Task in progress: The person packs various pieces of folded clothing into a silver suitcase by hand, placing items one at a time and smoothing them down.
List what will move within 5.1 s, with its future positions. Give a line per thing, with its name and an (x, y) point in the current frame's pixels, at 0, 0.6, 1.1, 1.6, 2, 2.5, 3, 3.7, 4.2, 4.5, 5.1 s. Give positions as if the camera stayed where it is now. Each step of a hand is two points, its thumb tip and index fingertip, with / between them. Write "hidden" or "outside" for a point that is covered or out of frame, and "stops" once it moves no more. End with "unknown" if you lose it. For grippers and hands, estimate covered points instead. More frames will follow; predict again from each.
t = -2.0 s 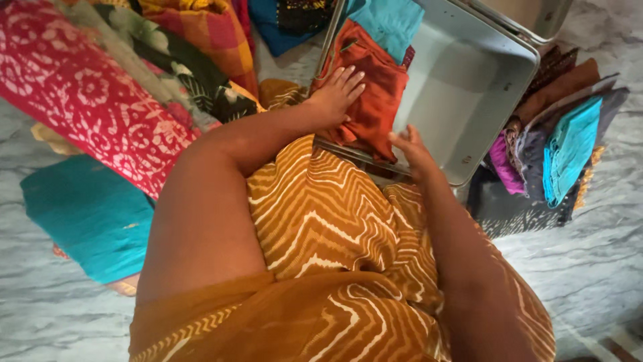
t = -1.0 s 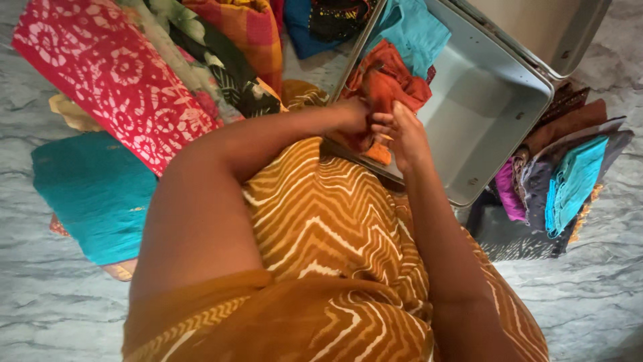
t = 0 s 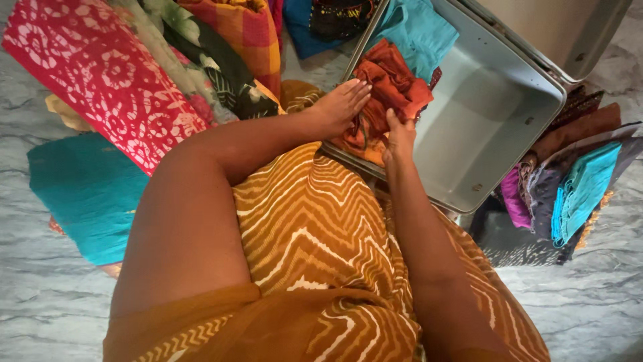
rust-orange blouse: (387, 93) (385, 99) (382, 100) (383, 109) (386, 124) hidden hidden hidden hidden hidden hidden
black blouse with yellow dots: (340, 19) (340, 19) (340, 19) (340, 19) (340, 19) (340, 19) (346, 1) (333, 5) (426, 107) (569, 246) outside
left hand: (354, 126)/(369, 94) (351, 145)/(368, 111) (351, 146)/(364, 111) (344, 146)/(366, 109) (369, 140)/(383, 103) (347, 13)/(339, 5) (339, 5)/outside (318, 7)/outside (383, 37)/(411, 20) (520, 118)/(527, 124) (546, 197)/(603, 141)
right hand: (389, 111)/(400, 104) (389, 124)/(427, 117) (348, 143)/(370, 91) (358, 147)/(375, 102) (406, 252)/(414, 205) (426, 226)/(437, 189) (433, 222)/(444, 189) (434, 231)/(444, 197) (416, 211)/(435, 183) (549, 145)/(539, 127) (609, 199)/(605, 148)

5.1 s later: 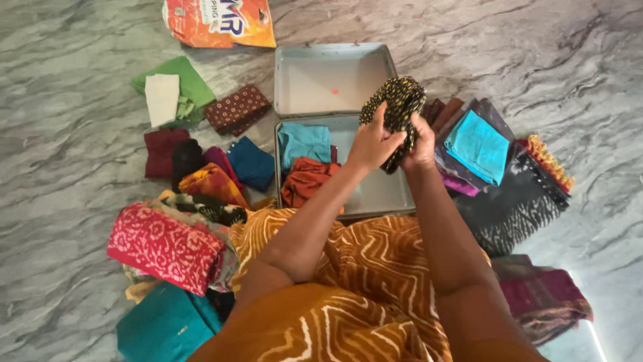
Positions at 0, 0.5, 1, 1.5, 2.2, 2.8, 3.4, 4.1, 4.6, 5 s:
black blouse with yellow dots: (395, 113) (387, 105) (382, 110) (380, 113) (374, 105) (377, 103) (365, 109) (360, 111) (366, 114) (375, 119)
left hand: (399, 135)/(387, 104) (400, 138)/(373, 110) (396, 137)/(372, 110) (360, 109)/(362, 101) (391, 131)/(365, 99) (374, 122)/(366, 97) (323, 84)/(316, 63) (322, 80)/(328, 74) (369, 117)/(370, 99) (368, 112)/(379, 91)
right hand: (417, 114)/(396, 105) (426, 121)/(397, 111) (400, 122)/(390, 109) (414, 114)/(396, 109) (406, 112)/(384, 106) (393, 118)/(390, 101) (423, 109)/(419, 93) (429, 105)/(413, 98) (397, 125)/(398, 113) (398, 134)/(399, 124)

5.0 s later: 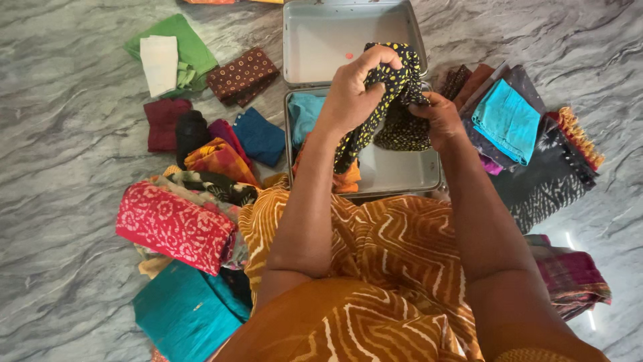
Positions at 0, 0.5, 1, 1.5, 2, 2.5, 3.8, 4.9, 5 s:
black blouse with yellow dots: (390, 103) (375, 96) (373, 99) (380, 125) (387, 99) (376, 85) (365, 89) (370, 72) (365, 72)
left hand: (379, 86)/(393, 62) (353, 77)/(371, 44) (326, 76)/(342, 47) (361, 100)/(379, 78) (406, 122)/(388, 69) (368, 101)/(378, 49) (325, 65)/(321, 21) (374, 77)/(328, 51) (375, 82)/(318, 63)
right hand: (411, 108)/(411, 97) (403, 127)/(403, 121) (426, 123)/(426, 113) (402, 108)/(398, 85) (427, 75)/(396, 74) (430, 84)/(393, 63) (434, 100)/(404, 90) (367, 99)/(372, 80) (362, 104)/(369, 85)

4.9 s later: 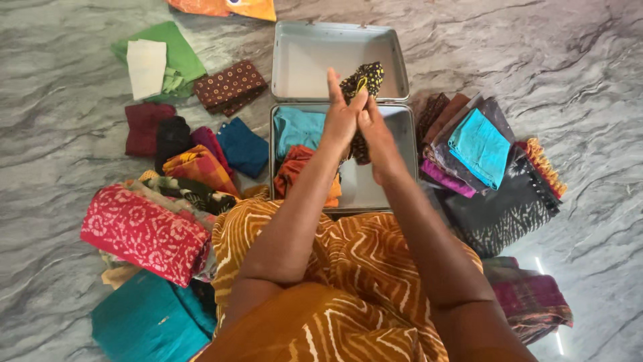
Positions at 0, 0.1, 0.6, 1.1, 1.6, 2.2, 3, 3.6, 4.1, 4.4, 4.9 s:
black blouse with yellow dots: (364, 88) (359, 88) (345, 85) (377, 97) (369, 92) (360, 99) (366, 108) (376, 91) (377, 95) (350, 126) (332, 143)
left hand: (367, 93)/(325, 66) (368, 98)/(314, 78) (331, 82)/(292, 64) (360, 93)/(339, 49) (353, 84)/(318, 52) (350, 81)/(345, 71) (364, 95)/(360, 79) (357, 79)/(340, 76) (371, 98)/(349, 73) (354, 119)/(330, 109) (329, 141)/(307, 136)
right hand: (361, 113)/(366, 96) (356, 118)/(363, 100) (320, 157)/(338, 117) (397, 105)/(401, 89) (386, 116)/(389, 100) (383, 125)/(382, 105) (375, 126)/(376, 111) (395, 110)/(398, 91) (404, 113)/(406, 96) (406, 118)/(414, 101) (403, 132)/(413, 112)

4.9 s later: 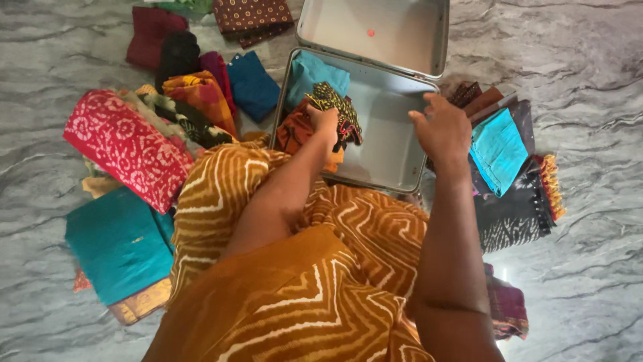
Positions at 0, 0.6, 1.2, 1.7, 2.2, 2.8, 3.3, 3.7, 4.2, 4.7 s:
black blouse with yellow dots: (337, 113) (322, 65) (327, 63) (320, 61) (306, 64) stops
dark blue blouse: (252, 86) (252, 86) (252, 86) (252, 86) (252, 86) (266, 81) outside (444, 62) (411, 40) (352, 108)
left hand: (334, 111)/(312, 101) (325, 104)/(298, 109) (346, 117)/(331, 86) (345, 110)/(328, 84) (268, 95)/(261, 97) (273, 92)/(264, 96) (336, 20)/(330, 2) (403, 105)/(425, 74) (371, 27)/(361, 23) (355, 2)/(355, 3)
right hand: (412, 115)/(428, 97) (411, 120)/(423, 99) (407, 120)/(416, 98) (407, 130)/(413, 106) (403, 134)/(407, 110) (390, 138)/(394, 112) (383, 114)/(391, 95) (477, 81)/(446, 50) (423, 61)/(420, 39) (362, 114)/(358, 104)

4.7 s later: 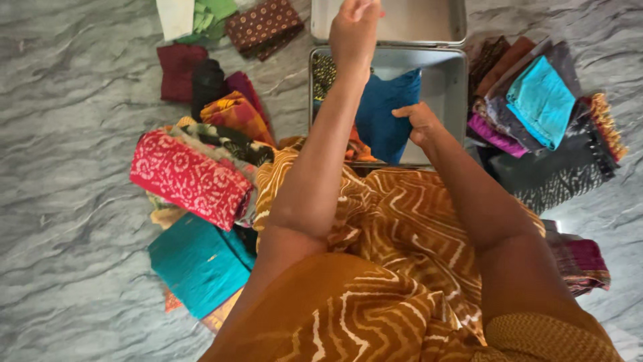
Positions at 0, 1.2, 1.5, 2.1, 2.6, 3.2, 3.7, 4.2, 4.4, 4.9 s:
dark blue blouse: (386, 113) (347, 118) (352, 118) (360, 148) stops
left hand: (375, 3)/(374, 2) (365, 5)/(368, 11) (378, 19)/(376, 18) (439, 17)/(433, 11) (440, 25)/(440, 25) (412, 64)/(410, 62) (412, 103)/(411, 93) (346, 187)/(340, 162) (325, 196)/(316, 169) (313, 218)/(330, 216)
right hand: (394, 112)/(388, 101) (346, 163)/(327, 136) (338, 159)/(326, 129) (342, 168)/(325, 142) (380, 195)/(364, 169) (353, 148)/(348, 127) (374, 116)/(376, 93) (481, 206)/(488, 201) (461, 268)/(458, 273) (525, 202)/(522, 195)

